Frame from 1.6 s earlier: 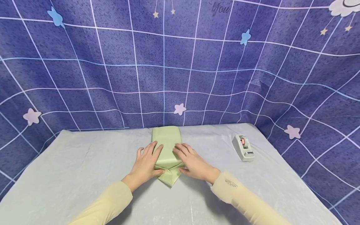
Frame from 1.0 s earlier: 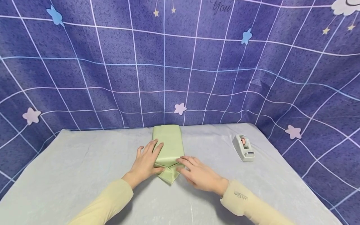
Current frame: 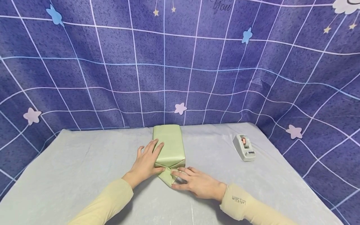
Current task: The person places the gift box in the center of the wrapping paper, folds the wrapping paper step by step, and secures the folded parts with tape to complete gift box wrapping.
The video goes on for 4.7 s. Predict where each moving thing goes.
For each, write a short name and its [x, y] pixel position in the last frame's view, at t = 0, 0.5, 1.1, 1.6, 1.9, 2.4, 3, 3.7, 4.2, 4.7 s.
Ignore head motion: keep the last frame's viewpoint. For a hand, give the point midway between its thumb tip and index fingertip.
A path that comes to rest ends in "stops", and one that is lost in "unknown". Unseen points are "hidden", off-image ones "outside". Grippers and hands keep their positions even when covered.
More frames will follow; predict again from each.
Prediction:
left hand: [161, 157] [161, 156] [160, 156] [161, 156] [160, 156] [160, 156] [159, 157] [158, 157] [158, 164] [159, 162]
right hand: [176, 187] [177, 184] [176, 187] [176, 187] [176, 187] [175, 185] [174, 164] [172, 164] stops

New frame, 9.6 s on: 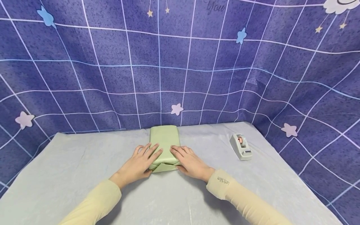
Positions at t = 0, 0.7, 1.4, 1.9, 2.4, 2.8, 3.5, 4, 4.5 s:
right hand: [170, 158] [170, 159] [166, 162] [168, 169] [169, 168] [169, 168] [170, 167] [170, 166] [170, 159]

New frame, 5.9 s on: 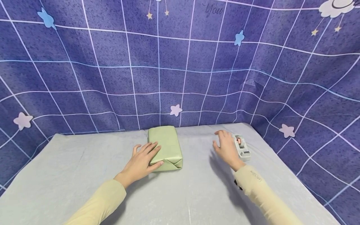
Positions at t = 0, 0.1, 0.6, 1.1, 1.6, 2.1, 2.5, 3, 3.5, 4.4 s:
right hand: [210, 137] [218, 137] [241, 150] [241, 155] [241, 153] [243, 152] [243, 150] [244, 149] [245, 150] [246, 157]

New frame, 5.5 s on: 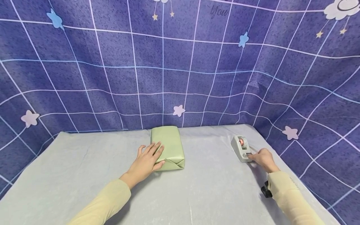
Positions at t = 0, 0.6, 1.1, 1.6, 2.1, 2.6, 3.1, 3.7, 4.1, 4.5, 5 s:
piece of clear tape: [249, 156] [237, 156] [207, 150] [186, 154] [172, 158] [168, 159] stops
right hand: [249, 159] [236, 158] [203, 150] [183, 154] [172, 157] [167, 159] [167, 157] stops

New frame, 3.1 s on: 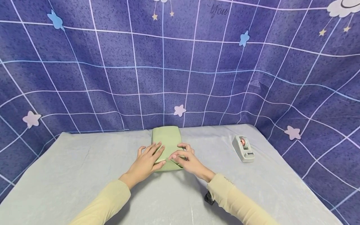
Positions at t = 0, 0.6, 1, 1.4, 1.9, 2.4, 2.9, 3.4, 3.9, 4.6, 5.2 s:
right hand: [167, 158] [167, 158] [166, 159] [165, 158] [165, 157] [166, 158] [165, 158] [166, 152] [171, 146] [174, 152] [176, 155]

